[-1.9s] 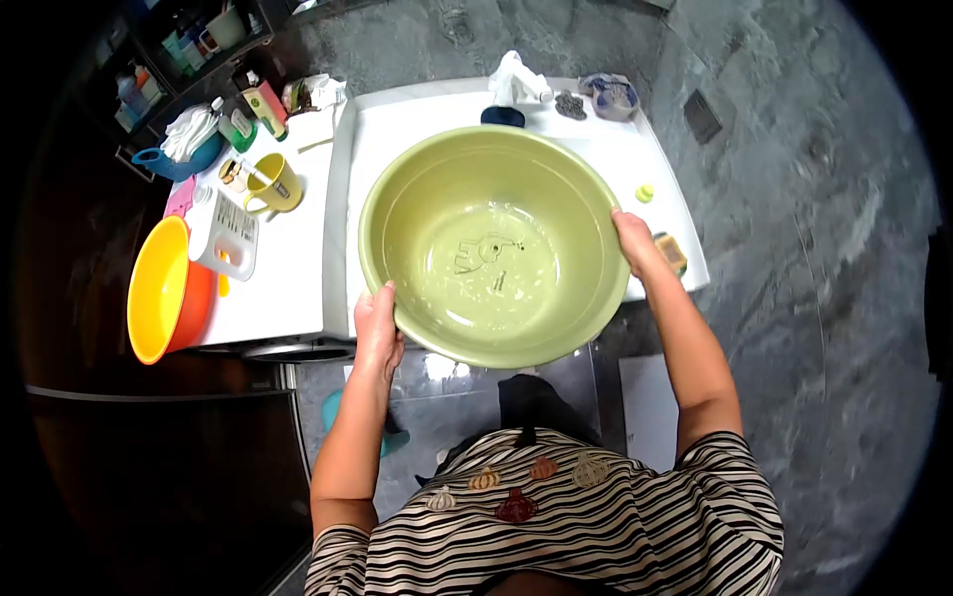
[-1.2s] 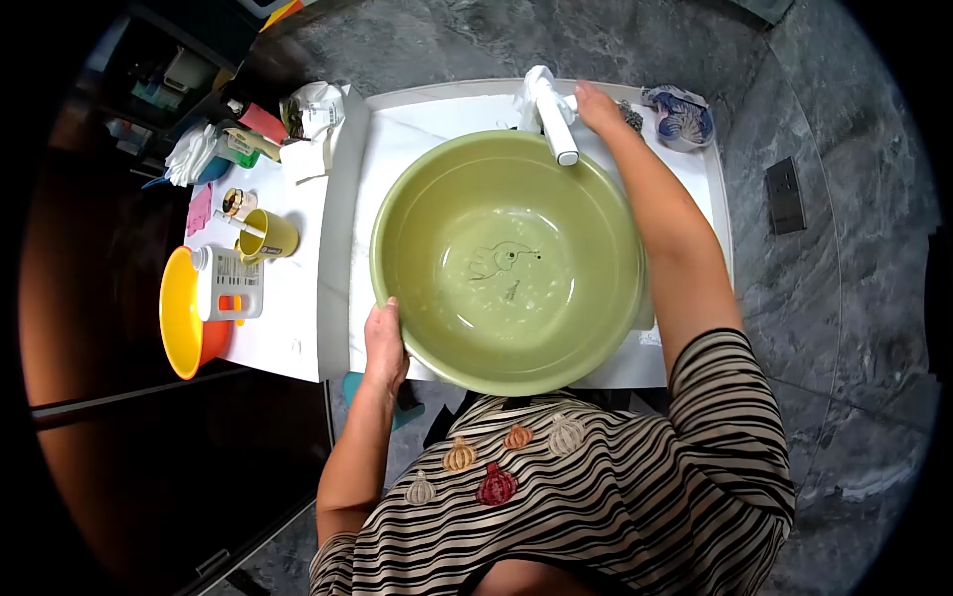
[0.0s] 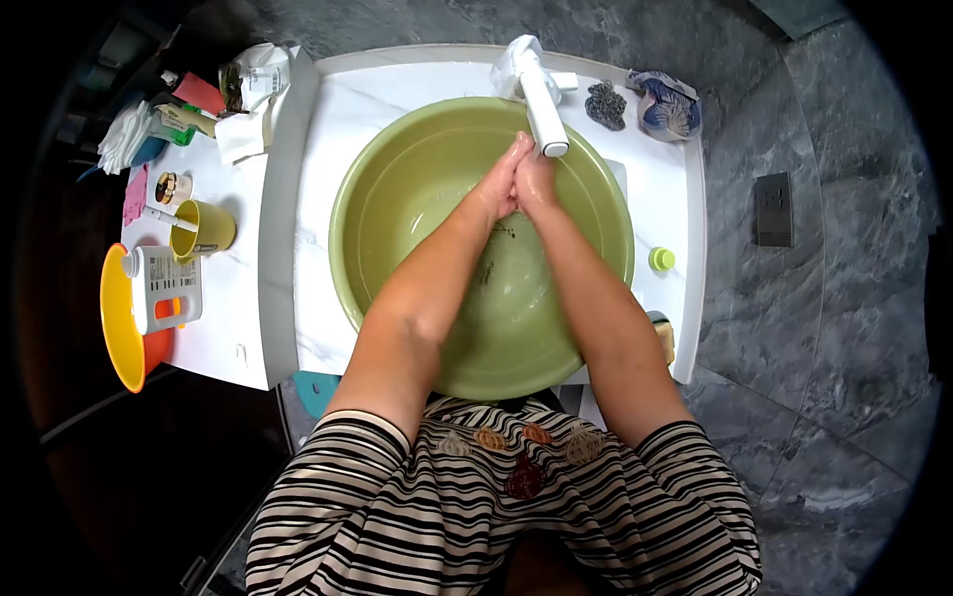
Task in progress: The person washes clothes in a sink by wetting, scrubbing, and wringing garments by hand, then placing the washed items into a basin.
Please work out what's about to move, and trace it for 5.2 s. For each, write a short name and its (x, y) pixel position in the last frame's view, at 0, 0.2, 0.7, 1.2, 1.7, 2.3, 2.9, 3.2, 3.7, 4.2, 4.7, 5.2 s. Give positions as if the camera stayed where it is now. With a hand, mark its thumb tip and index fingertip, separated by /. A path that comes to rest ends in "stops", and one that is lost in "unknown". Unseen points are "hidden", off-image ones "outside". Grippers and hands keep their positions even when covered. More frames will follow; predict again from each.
green plastic basin: (482, 247) (482, 247) (482, 247) (482, 247) (482, 247) (482, 247) (490, 247) (481, 253) (436, 251) (464, 308) (488, 341) (443, 329)
left hand: (523, 129)/(548, 147) (520, 133)/(556, 149) (529, 140)/(528, 143) (540, 161)/(525, 140) (494, 150)/(531, 153) (475, 148)/(519, 136) (517, 159)/(508, 151) (358, 267)/(328, 231) (312, 209)/(309, 179) (356, 229)/(363, 209) (417, 287)/(427, 281) (415, 294)/(429, 292)
right hand: (514, 138)/(500, 154) (528, 147)/(535, 154) (500, 188)/(526, 167) (533, 141)/(532, 139) (502, 160)/(504, 145) (527, 124)/(512, 131) (600, 172)/(605, 155) (616, 209)/(619, 193) (591, 273)/(598, 258) (631, 365)/(630, 345) (584, 354)/(563, 326) (378, 299)/(375, 246)

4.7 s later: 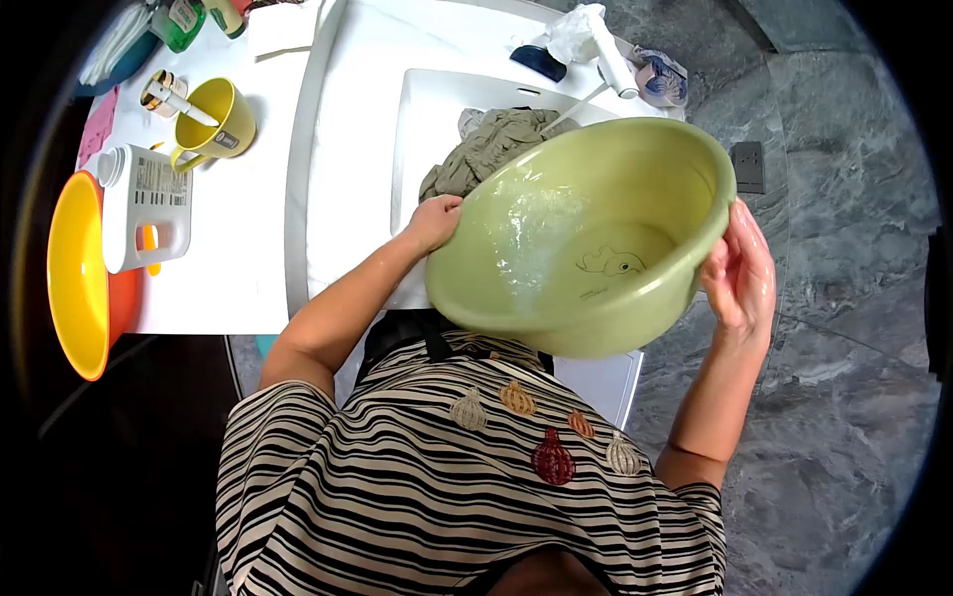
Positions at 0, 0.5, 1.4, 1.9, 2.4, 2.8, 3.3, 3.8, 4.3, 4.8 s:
green plastic basin: (584, 238) (554, 223) (566, 202) (520, 173) (513, 169) (475, 115) (462, 147) (455, 125) (461, 93) (416, 80)
olive green garment: (491, 149) (491, 149) (491, 149) (491, 149) (491, 149) (491, 149) (491, 149) (491, 149) (491, 149) (522, 175)
left hand: (459, 207)/(463, 203) (458, 214)/(467, 214) (403, 103)/(420, 112) (439, 67)/(450, 59) (470, 130)/(440, 83) (437, 241)/(413, 204) (409, 92)/(394, 97) (442, 198)/(433, 216) (484, 184)/(469, 202) (432, 240)/(435, 258)
right hand: (740, 209)/(720, 195) (696, 141)/(660, 111) (714, 220)/(703, 216) (614, 199)/(595, 197) (604, 192)/(589, 197) (558, 115)/(553, 112) (518, 61)/(528, 50) (523, 122)/(529, 92) (447, 207)/(431, 182) (542, 140)/(555, 121)

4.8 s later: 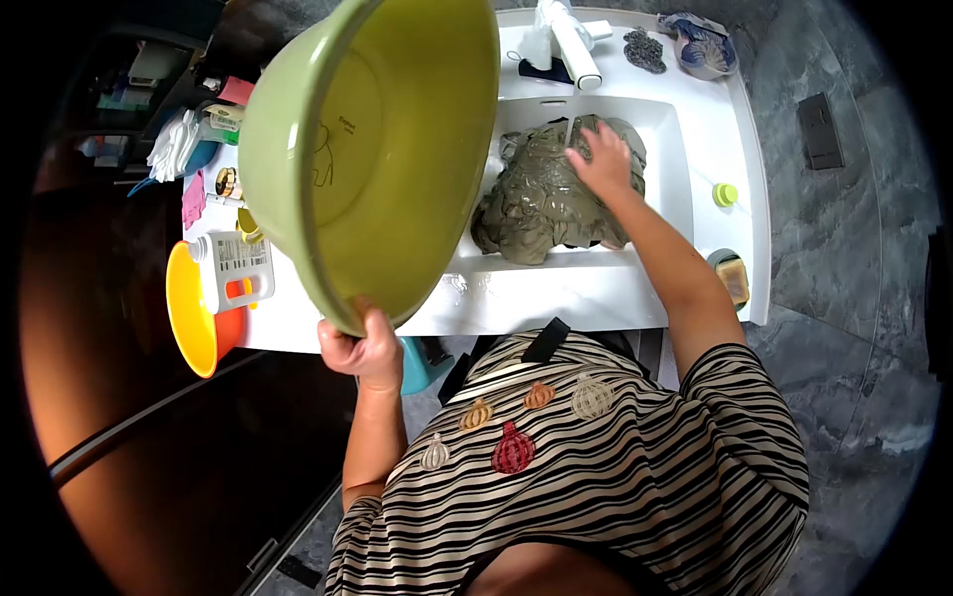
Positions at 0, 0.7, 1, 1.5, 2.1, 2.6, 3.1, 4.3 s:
green plastic basin: (369, 156) (383, 115) (413, 94) (415, 95) (395, 112) (378, 115) (333, 138) (412, 129)
olive green garment: (557, 194) (534, 210) (534, 206) (500, 211) (511, 209) (511, 209) (520, 199) (587, 210)
left hand: (364, 300)/(359, 316) (360, 255)/(357, 279) (369, 222)/(366, 242) (362, 227)/(360, 240) (354, 245)/(349, 260) (344, 253)/(342, 279) (313, 279)/(308, 299) (330, 205)/(329, 201)
right hand: (569, 153)/(580, 129) (536, 187)/(549, 182) (559, 150)/(569, 145) (523, 162)/(521, 157) (554, 164)/(562, 162) (553, 165)/(562, 171) (455, 239)/(451, 205) (513, 222)/(509, 195)

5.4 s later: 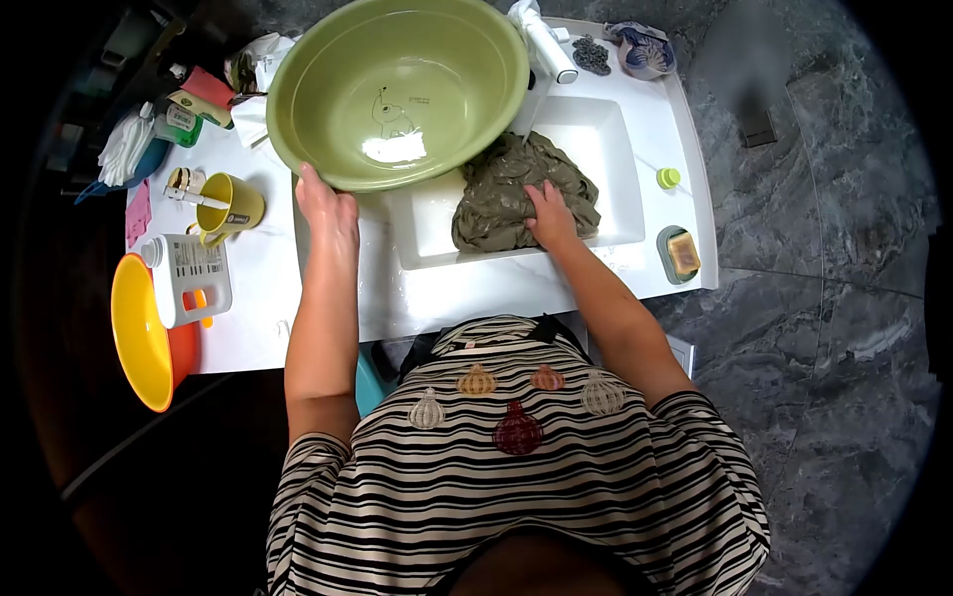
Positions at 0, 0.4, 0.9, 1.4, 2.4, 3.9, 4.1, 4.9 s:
olive green garment: (518, 194) (519, 192) (519, 197) (526, 221) (531, 194) (532, 212) (532, 197) (539, 240)
black garment: hidden hidden hidden (525, 176) hidden hidden hidden (542, 188)
left hand: (300, 163)/(316, 150) (295, 195)/(293, 180) (476, 148)/(469, 139) (533, 218)/(519, 192) (512, 134)/(496, 149) (505, 150)/(494, 152) (500, 136)/(487, 146) (534, 220)/(524, 205)
right hand: (528, 222)/(528, 188) (537, 211)/(540, 192) (552, 132)/(548, 144) (542, 211)/(548, 185) (547, 143)/(546, 149) (519, 154)/(526, 155) (533, 138)/(536, 143) (557, 212)/(554, 180)

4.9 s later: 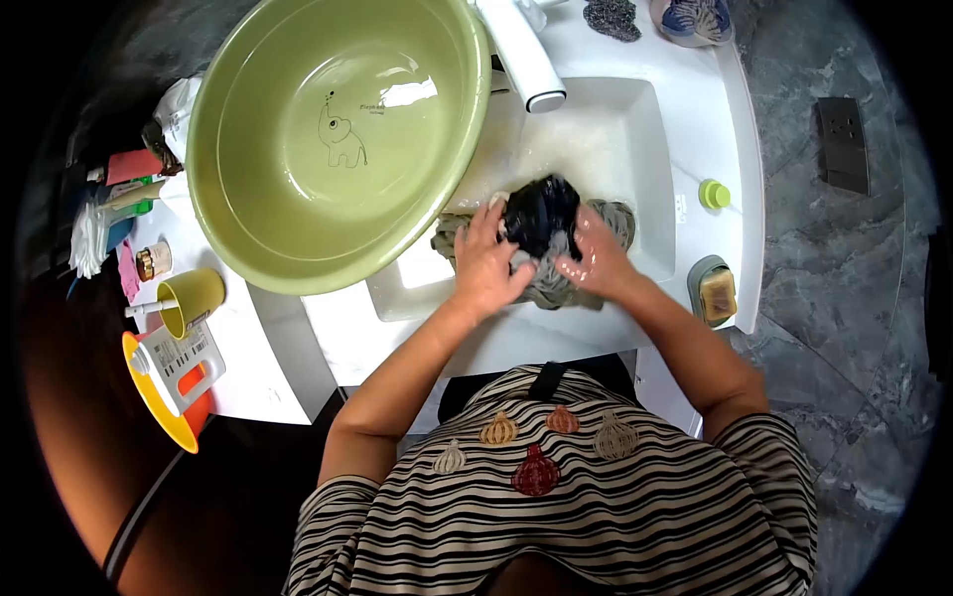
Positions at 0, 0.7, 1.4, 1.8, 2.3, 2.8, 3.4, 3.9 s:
olive green garment: (539, 277) (545, 217) (534, 218) (549, 218) (548, 254) (536, 243) (521, 257) (518, 246)
gray garment: hidden hidden (573, 175) (573, 278) (559, 218) (571, 189) (573, 228) (550, 177)
black garment: (541, 215) (499, 128) (535, 193) (560, 244) (556, 184) (551, 130) (543, 187) hidden
left hand: (527, 267)/(516, 241) (519, 154)/(504, 152) (463, 145)/(451, 138) (539, 260)/(530, 222) (513, 169)/(495, 162) (492, 157)/(489, 155) (530, 222)/(519, 184) (459, 165)/(450, 162)
right hand: (555, 260)/(554, 212) (524, 147)/(541, 151) (534, 110)/(540, 114) (550, 261)/(551, 234) (526, 170)/(528, 157) (547, 136)/(552, 118) (535, 193)/(539, 170) (531, 120)/(537, 116)

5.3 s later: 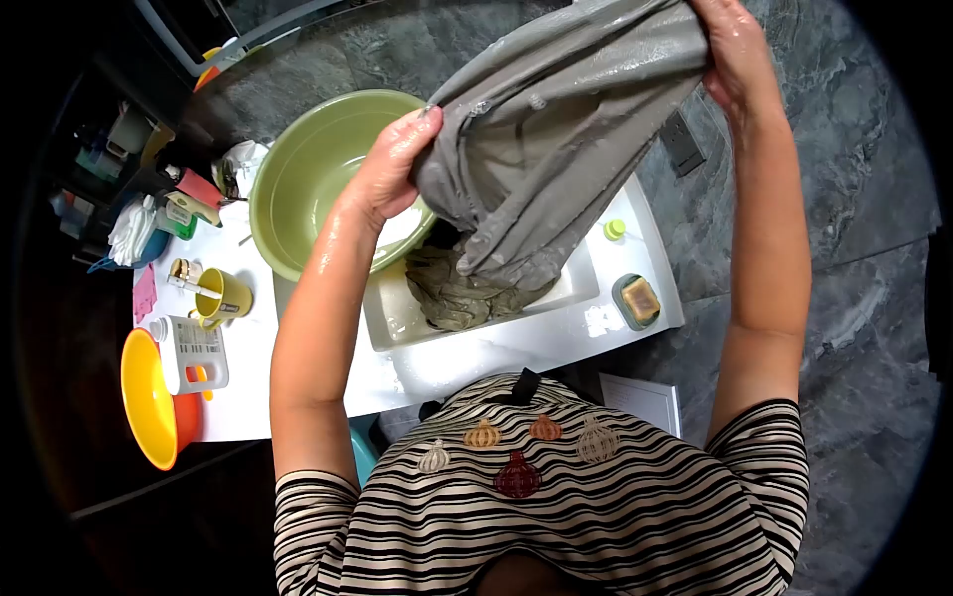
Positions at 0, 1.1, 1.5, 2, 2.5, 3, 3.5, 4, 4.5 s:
gray garment: (548, 142) (513, 209) (519, 191) (529, 173) (475, 177) (466, 233) (535, 174) (507, 192) (473, 215)
left hand: (444, 115)/(466, 119) (439, 215)/(439, 218) (440, 197)/(424, 177) (398, 178)/(401, 176) (379, 41)/(388, 58) (449, 216)/(441, 199) (362, 140)/(364, 130) unknown
right hand: outside (605, 80)/(590, 87) (616, 75)/(600, 81) (657, 20)/(646, 25) (680, 17)/(676, 21) (502, 171)/(507, 180) outside unknown

